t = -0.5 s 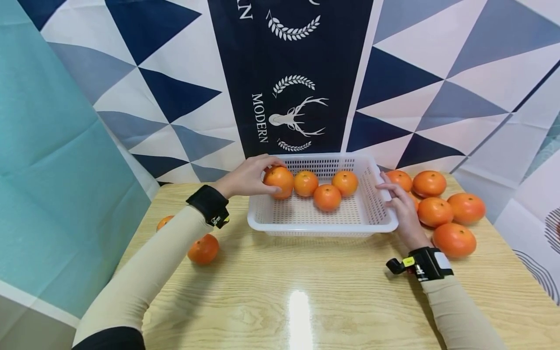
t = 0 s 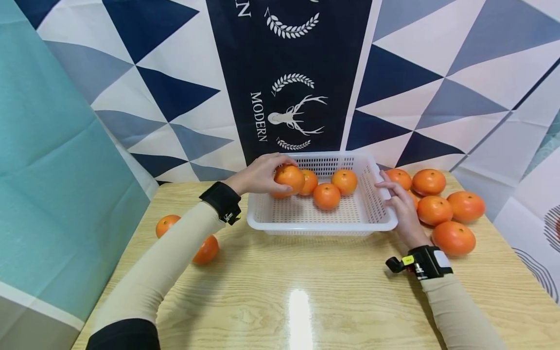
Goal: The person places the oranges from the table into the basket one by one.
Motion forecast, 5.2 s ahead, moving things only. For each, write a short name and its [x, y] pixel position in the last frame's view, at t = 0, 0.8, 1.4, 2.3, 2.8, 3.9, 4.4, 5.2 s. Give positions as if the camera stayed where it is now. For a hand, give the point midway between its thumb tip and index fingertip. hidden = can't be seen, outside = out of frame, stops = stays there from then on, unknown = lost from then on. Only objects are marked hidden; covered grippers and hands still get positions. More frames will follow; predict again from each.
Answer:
orange: [290, 179] [297, 176] [300, 185] [297, 197] [295, 200] stops
left hand: [303, 178] [310, 173] [313, 181] [311, 195] [311, 199] [309, 196] [313, 180] [283, 172]

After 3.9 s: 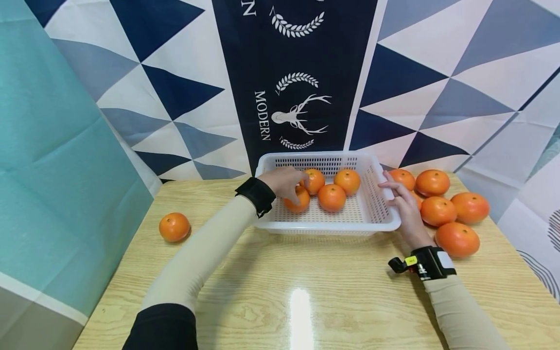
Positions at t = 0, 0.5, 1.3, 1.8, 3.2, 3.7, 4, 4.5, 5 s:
left hand: [312, 195] [316, 180] [286, 171] [258, 178] [200, 202] [187, 210] [188, 216] [189, 224] [190, 225]

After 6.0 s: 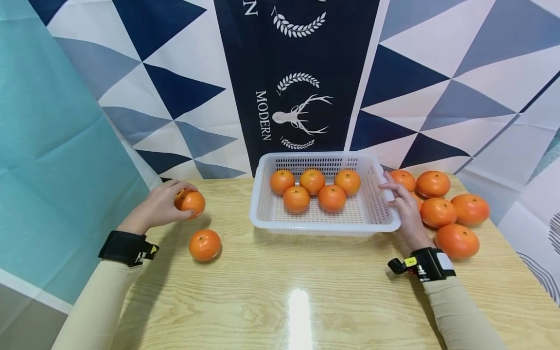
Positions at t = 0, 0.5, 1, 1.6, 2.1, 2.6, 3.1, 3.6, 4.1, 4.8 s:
orange: [190, 203] [212, 194] [239, 191] [259, 189] [271, 196] [278, 202] [281, 209] [283, 213] stops
left hand: [204, 202] [227, 194] [253, 190] [274, 189] [286, 194] [292, 202] [295, 212] [297, 218] [296, 218] [288, 211]

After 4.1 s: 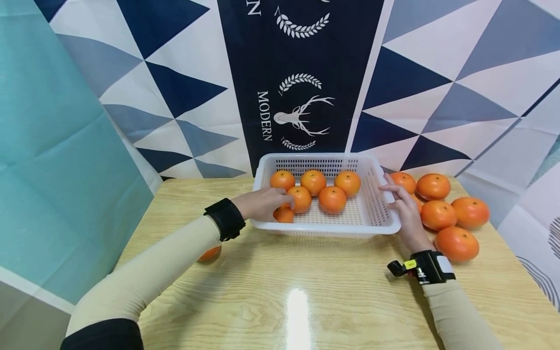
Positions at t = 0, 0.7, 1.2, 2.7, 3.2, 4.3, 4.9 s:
orange: [208, 251] [208, 251] [208, 251] [208, 251] [208, 251] [206, 244] [210, 228]
left hand: [297, 218] [288, 212] [283, 202] [225, 223] [224, 239] [223, 245] [226, 230]

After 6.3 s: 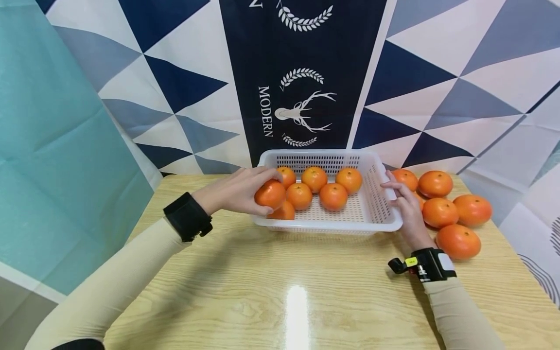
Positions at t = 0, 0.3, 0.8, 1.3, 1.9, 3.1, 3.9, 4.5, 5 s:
orange: [270, 194] [285, 187] [304, 183] [313, 181] [318, 202] [319, 211] stops
left hand: [287, 195] [302, 190] [320, 184] [329, 185] [333, 206] [327, 218] [327, 218] [330, 218] [332, 218]

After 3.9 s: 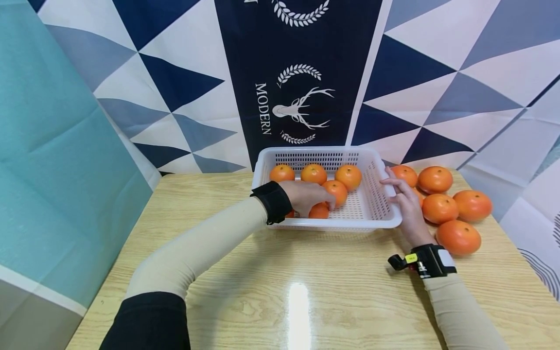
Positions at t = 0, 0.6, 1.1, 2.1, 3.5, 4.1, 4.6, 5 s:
left hand: [326, 215] [329, 215] [331, 215] [330, 191] [270, 165] [265, 163] [262, 167] [265, 171]

